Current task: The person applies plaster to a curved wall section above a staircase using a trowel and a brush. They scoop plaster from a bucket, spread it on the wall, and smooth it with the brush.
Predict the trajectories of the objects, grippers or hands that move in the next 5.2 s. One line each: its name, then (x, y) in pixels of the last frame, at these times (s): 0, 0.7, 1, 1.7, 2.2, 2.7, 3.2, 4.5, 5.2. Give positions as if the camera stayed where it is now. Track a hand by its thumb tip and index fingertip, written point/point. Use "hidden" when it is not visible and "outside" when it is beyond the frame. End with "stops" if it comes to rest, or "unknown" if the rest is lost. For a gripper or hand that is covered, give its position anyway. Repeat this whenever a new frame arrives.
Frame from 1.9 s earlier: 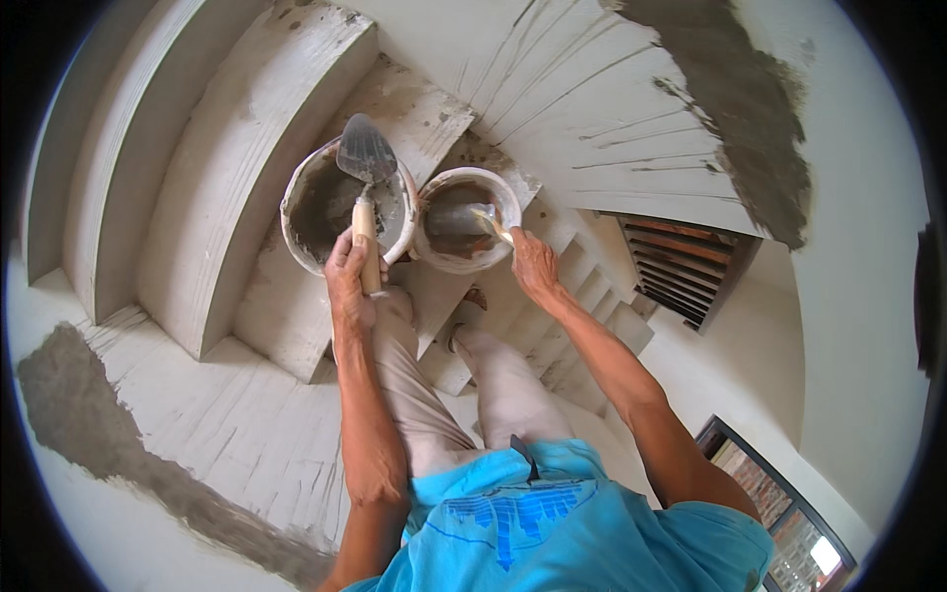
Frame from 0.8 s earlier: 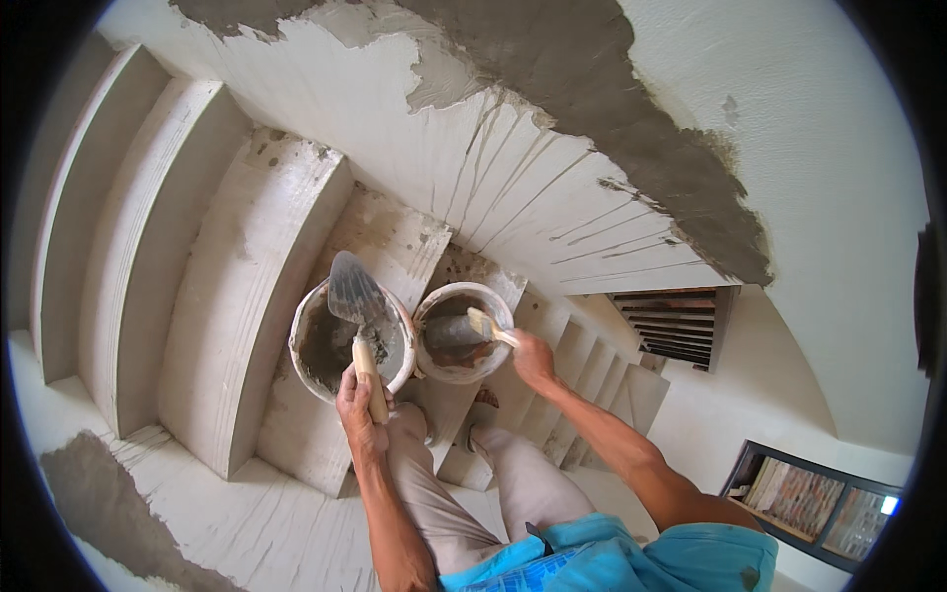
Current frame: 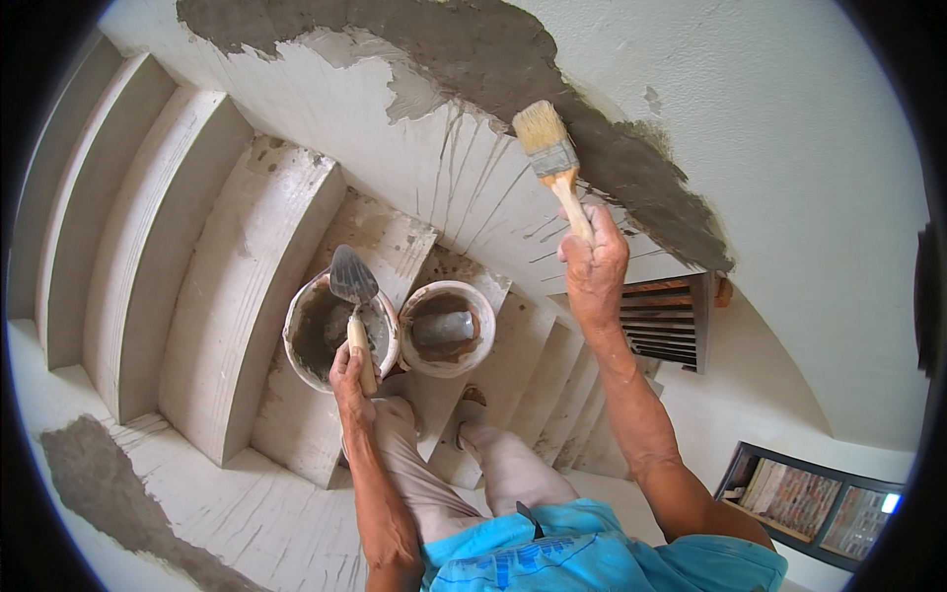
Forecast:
wide paintbrush with wooden handle: (555, 166) (617, 217) (592, 174) (586, 216) (566, 199) (600, 190) (608, 190) (610, 223) (663, 278)
right hand: (577, 236)/(569, 224) (617, 289)/(613, 270) (603, 260)/(595, 235) (598, 289)/(587, 261) (585, 272)/(574, 258) (617, 273)/(610, 254) (623, 270)/(618, 244) (627, 283)/(628, 264) (663, 323)/(665, 305)

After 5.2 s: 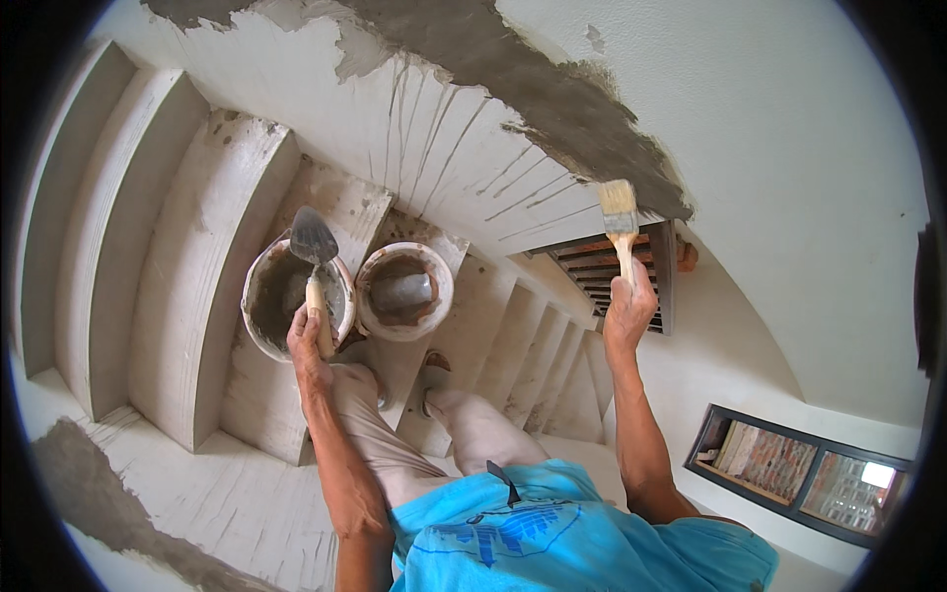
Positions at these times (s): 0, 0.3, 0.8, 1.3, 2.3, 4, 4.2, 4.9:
metal trowel with wooden handle: (314, 262) (321, 261) (319, 262) (301, 264) (219, 265) (286, 211) (272, 197) (347, 210)
wide paintbrush with wooden handle: (621, 228) (587, 181) (590, 185) (609, 199) (508, 324) (317, 305) (319, 309) (323, 312)
left hand: (316, 312)/(319, 301) (321, 313)/(325, 300) (317, 312)/(320, 301) (300, 316)/(304, 306) (236, 351)/(231, 329) (231, 240)/(250, 238) (221, 234)/(253, 225) (295, 259)/(310, 244)
right hand: (623, 273)/(624, 255) (597, 238)/(598, 218) (598, 246)/(603, 226) (616, 258)/(620, 240) (533, 354)/(523, 345) (329, 318)/(331, 311) (337, 321)/(337, 316) (296, 257)/(314, 228)

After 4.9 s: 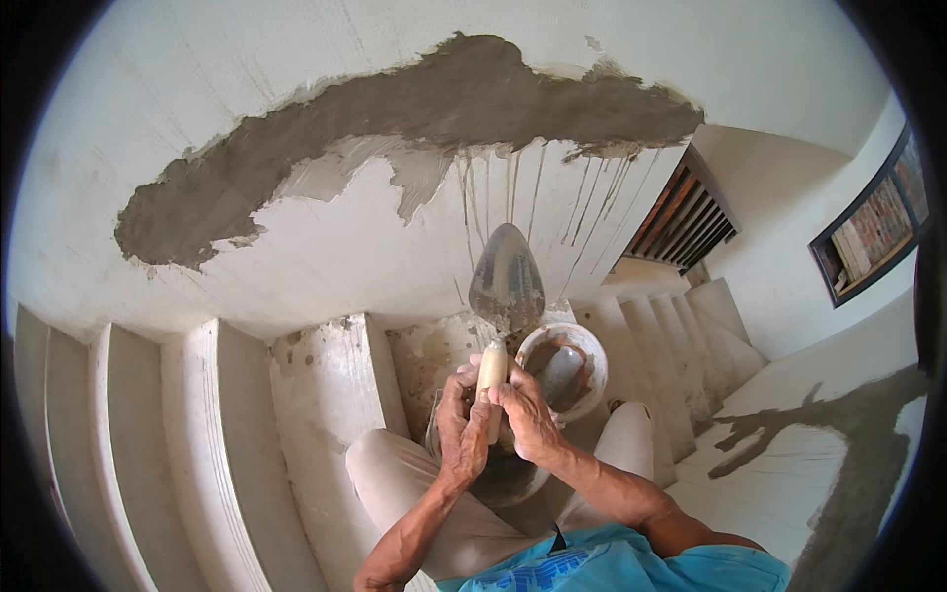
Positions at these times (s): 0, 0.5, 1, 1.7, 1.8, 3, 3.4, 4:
metal trowel with wooden handle: (503, 318) (641, 232) (635, 180) (585, 188) (586, 188) (569, 166) (565, 196) (600, 185)
left hand: (489, 392)/(487, 374) (314, 393)/(303, 386) (341, 410)/(322, 400) stops
right hand: (496, 385)/(480, 359) (622, 290)/(629, 275) (631, 226)/(643, 223) (584, 239)/(600, 223) (585, 241)/(600, 225) (564, 226)/(583, 217) (568, 251)/(584, 239) (589, 244)/(606, 232)

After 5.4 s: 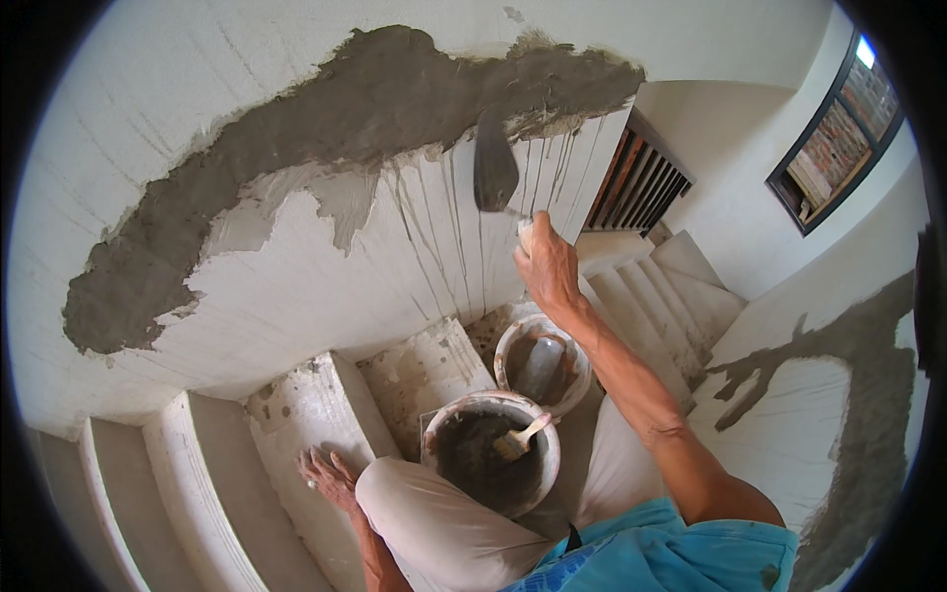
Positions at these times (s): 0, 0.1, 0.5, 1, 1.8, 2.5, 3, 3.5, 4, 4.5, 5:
metal trowel with wooden handle: (499, 188) (508, 194) (493, 191) (529, 146) (547, 155) (545, 131) (556, 149) (572, 135) (572, 137) (563, 147) (552, 161)
right hand: (524, 242)/(539, 225) (531, 245)/(545, 229) (530, 238)/(541, 221) (553, 210)/(565, 193) (567, 213)/(579, 196) (560, 199)/(572, 182) (566, 209)/(580, 193) (577, 197)/(591, 184) (580, 197)/(594, 184) (577, 204)/(587, 191) (574, 218)/(585, 200)

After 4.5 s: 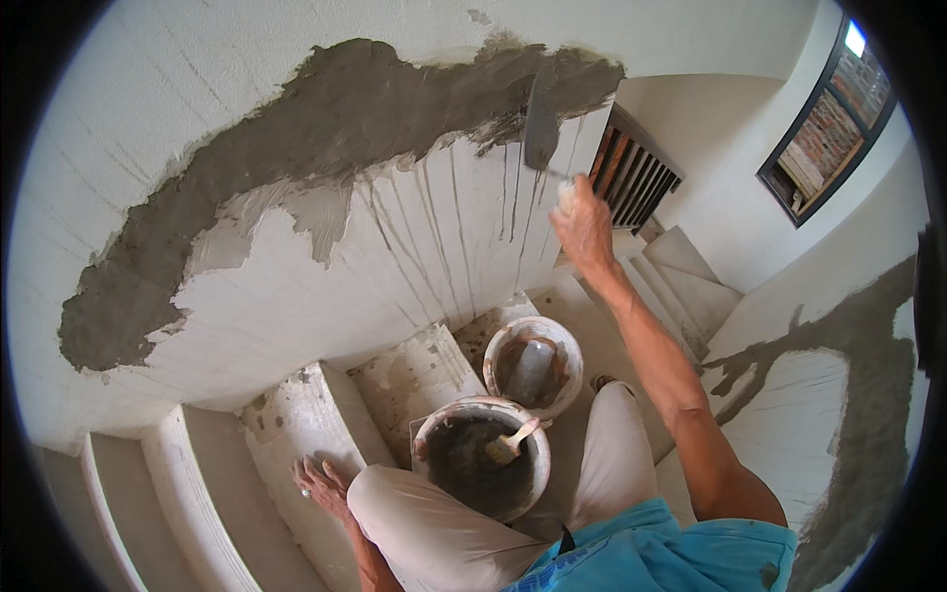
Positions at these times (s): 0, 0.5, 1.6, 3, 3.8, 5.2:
metal trowel with wooden handle: (542, 148) (531, 163) (540, 166) (566, 169) (551, 167) (559, 162)
right hand: (558, 205)/(568, 191) (555, 219)/(565, 201) (559, 221)/(569, 206) (568, 224)/(579, 211) (555, 222)/(567, 203) (562, 214)/(571, 199)

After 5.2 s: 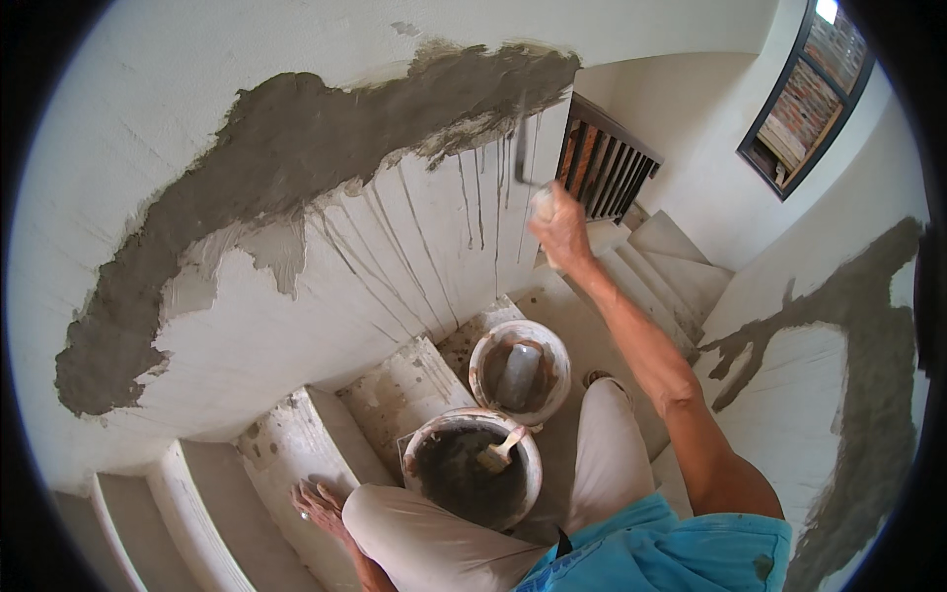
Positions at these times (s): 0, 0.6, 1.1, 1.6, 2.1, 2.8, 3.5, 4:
metal trowel with wooden handle: (522, 163) (529, 149) (512, 157) (500, 162) (481, 174) (478, 144) (467, 183) (428, 195)
right hand: (531, 216)/(539, 200) (539, 207)/(547, 193) (529, 215)/(536, 194) (524, 217)/(530, 195) (517, 225)/(519, 204) (511, 209)/(513, 186) (490, 247)/(500, 229) (445, 262)/(460, 245)

